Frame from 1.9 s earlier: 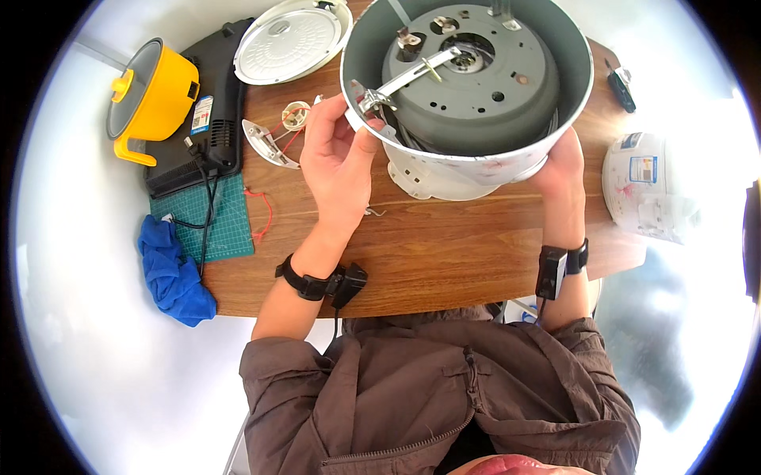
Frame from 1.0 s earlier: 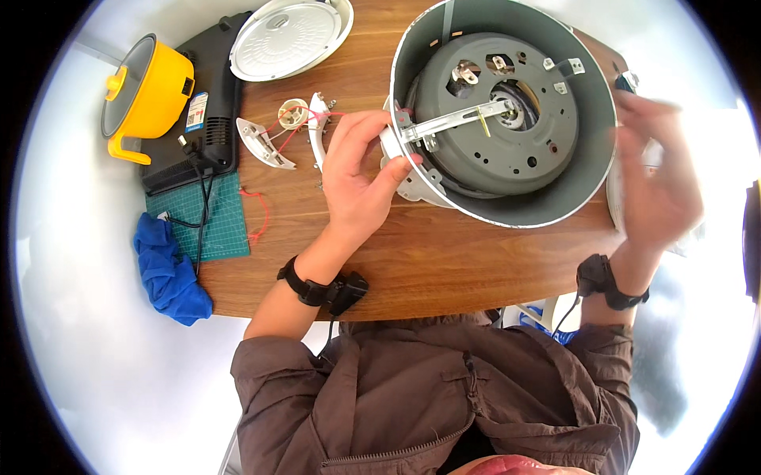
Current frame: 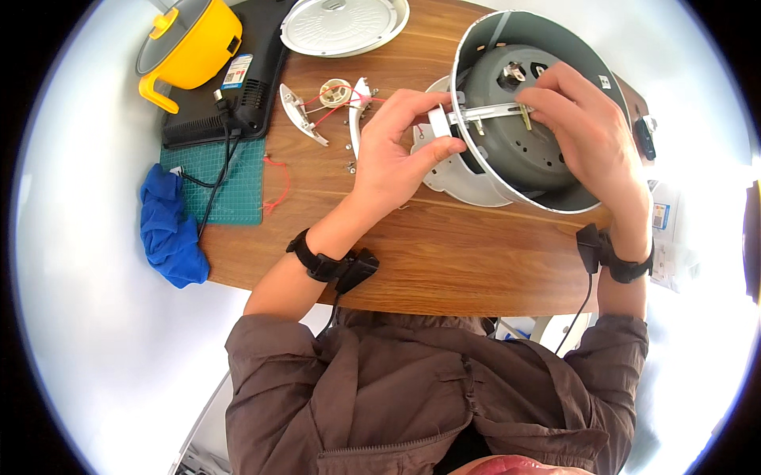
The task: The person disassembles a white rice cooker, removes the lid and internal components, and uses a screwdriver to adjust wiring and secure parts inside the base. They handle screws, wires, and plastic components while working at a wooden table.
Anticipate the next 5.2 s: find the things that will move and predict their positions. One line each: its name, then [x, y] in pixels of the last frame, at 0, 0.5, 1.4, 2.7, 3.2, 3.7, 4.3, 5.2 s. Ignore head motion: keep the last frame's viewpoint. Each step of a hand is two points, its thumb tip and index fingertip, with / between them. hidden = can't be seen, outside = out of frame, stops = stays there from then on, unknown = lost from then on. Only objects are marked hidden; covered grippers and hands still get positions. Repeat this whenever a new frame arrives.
white control panel with wires: [300, 116] [300, 116] [292, 106] [338, 193] [356, 210] [355, 184] [395, 161] [404, 151]
left hand: [462, 147]/[450, 99] [318, 97]/[305, 70] [337, 137]/[285, 70] [407, 219]/[309, 153] [381, 249]/[333, 161] [412, 229]/[316, 137] [454, 218]/[358, 107] [467, 206]/[375, 98]

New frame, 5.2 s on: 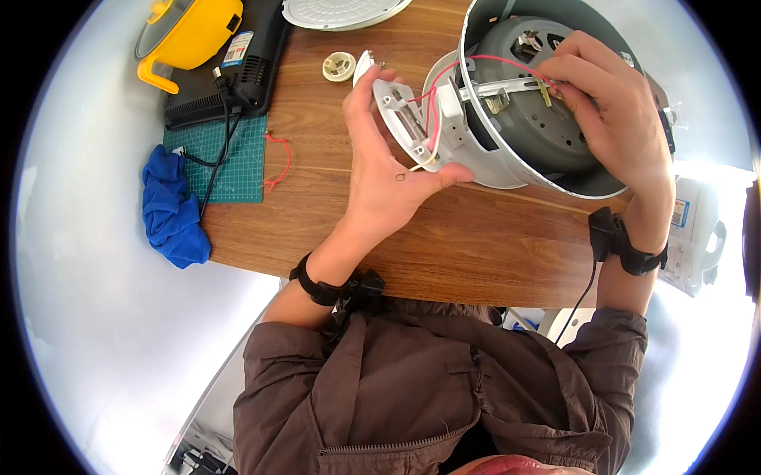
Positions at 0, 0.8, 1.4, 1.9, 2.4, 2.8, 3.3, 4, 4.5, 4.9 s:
white control panel with wires: [405, 123] [444, 118] [439, 110] [433, 104] [380, 90] [390, 96] [398, 104] [403, 105] [414, 107] [427, 102]
metal switch lever with white button: [497, 88] [510, 89] [516, 91] [510, 96] [509, 103] [511, 107] [512, 108] [509, 115] [506, 124] [507, 125]
left hand: [474, 185]/[376, 69] [516, 196]/[405, 59] [497, 168]/[393, 48] [499, 166]/[394, 50] [450, 125]/[352, 43] [443, 120]/[436, 68] [447, 134]/[446, 81] [453, 140]/[457, 93] [451, 143]/[470, 92] [463, 137]/[472, 64]
right hand: [565, 85]/[551, 74] [573, 83]/[557, 70] [579, 87]/[560, 71] [574, 88]/[558, 73] [572, 91]/[557, 80] [571, 89]/[557, 81] [573, 93]/[558, 85] [570, 94]/[554, 88] [570, 99]/[554, 92] [567, 101]/[553, 91]

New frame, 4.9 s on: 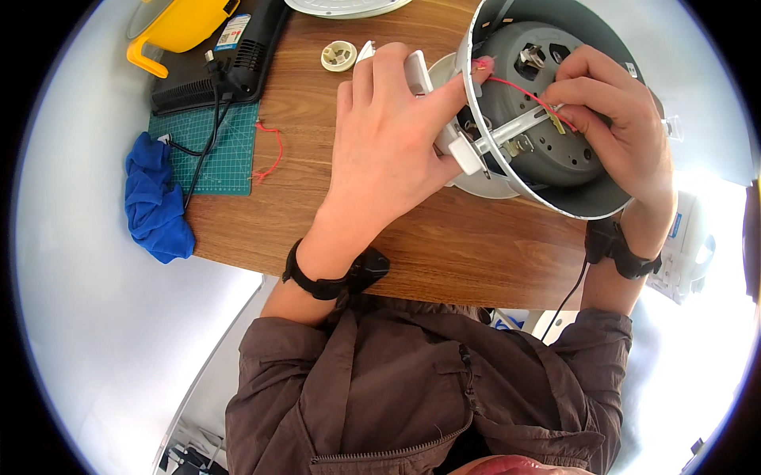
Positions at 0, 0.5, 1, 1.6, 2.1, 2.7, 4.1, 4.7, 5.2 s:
white rice cooker body: [541, 107] [540, 110] [536, 111] [537, 112] [541, 110] [539, 114] [531, 126] [522, 116] [533, 110]
white control panel with wires: [430, 101] [417, 123] [418, 124] [446, 130] [452, 127] [450, 126] [430, 130] [434, 132] [433, 142]
metal switch lever with white button: [510, 131] [505, 130] [501, 115] [494, 116] [496, 114] [495, 112] [493, 110] [480, 121] [488, 123]
left hand: [463, 138]/[482, 67] [446, 165]/[464, 86] [477, 221]/[391, 48] [495, 231]/[421, 55] [516, 224]/[422, 53] [498, 232]/[417, 61] [482, 184]/[384, 63] [489, 170]/[395, 65] [492, 177]/[402, 74]

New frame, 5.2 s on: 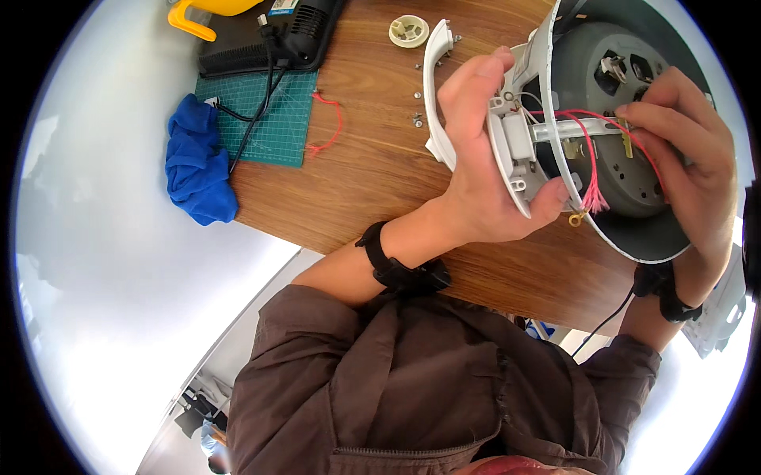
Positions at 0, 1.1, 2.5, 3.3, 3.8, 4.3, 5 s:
metal switch lever with white button: [565, 129] [566, 143] [545, 145] [550, 143] [544, 143] [546, 138] [541, 141]
left hand: [564, 189]/[486, 62] [543, 193]/[523, 97] [540, 168]/[528, 110] [531, 157]/[532, 112] [526, 161]/[537, 116] [518, 157]/[540, 113] [535, 161]/[534, 112]
right hand: [649, 138]/[636, 115] [650, 144]/[636, 123] [587, 142]/[572, 124] [570, 128]/[566, 123] [566, 124]/[569, 121] [580, 118]/[584, 116] [584, 128]/[580, 119]

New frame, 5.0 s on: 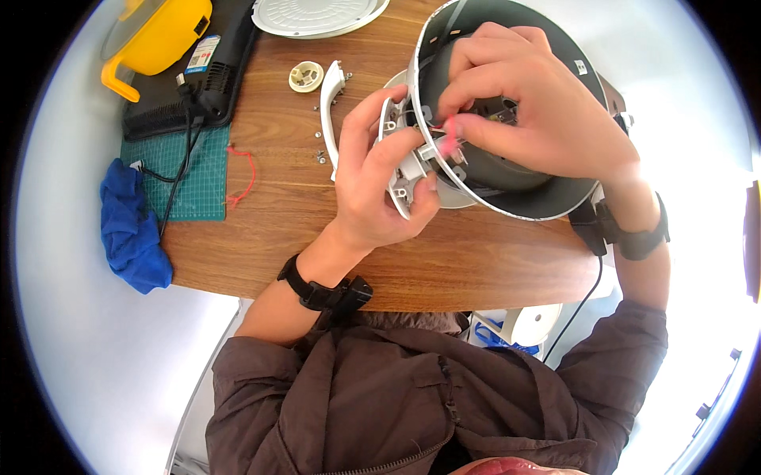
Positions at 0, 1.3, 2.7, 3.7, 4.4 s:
metal switch lever with white button: [433, 148] [459, 130] [444, 136] [449, 131] [449, 126]
left hand: [433, 168]/[421, 125] [424, 168]/[416, 125] [441, 184]/[354, 95] [447, 235]/[346, 85] [432, 164]/[362, 96]
right hand: [469, 126]/[463, 120] [528, 75]/[512, 58] [504, 148]/[495, 114] stops

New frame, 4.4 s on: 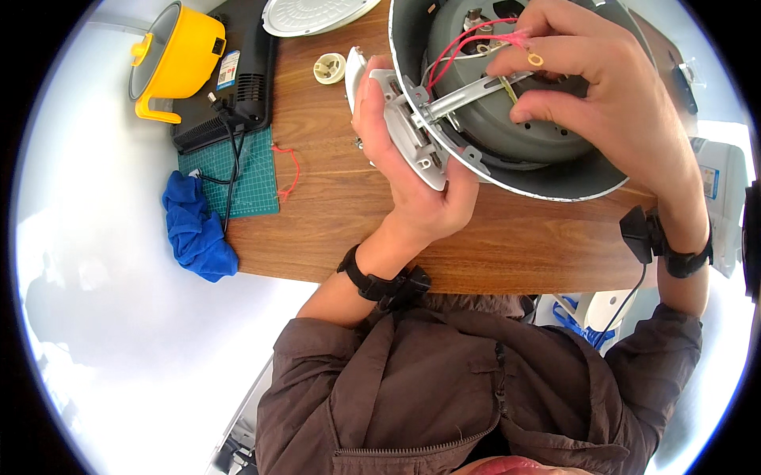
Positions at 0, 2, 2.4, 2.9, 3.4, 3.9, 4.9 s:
white rice cooker body: [514, 81] [528, 55] [509, 44] [507, 43] [548, 38] [526, 48] [446, 58]
white control panel with wires: [409, 131] [470, 53] [460, 51] [450, 40] [450, 66] hidden hidden
metal switch lever with white button: [460, 97] [529, 43] [512, 41] [509, 39] [502, 47] [468, 41] [367, 49]
stars-and-stripes screwdriver: hidden hidden hidden hidden hidden [625, 121] [631, 86]
left hand: [463, 140]/[357, 84] [494, 83]/[454, 15] [491, 77]/[455, 13] [483, 74]/[445, 15] [466, 76]/[433, 11] [457, 72]/[375, 15] [369, 95]/[284, 68]
right hand: [534, 120]/[519, 72] [598, 171]/[606, 101] [566, 231]/[593, 182] [408, 181]/[392, 162] [629, 145]/[619, 105] [633, 148]/[632, 94] [638, 113]/[645, 104]

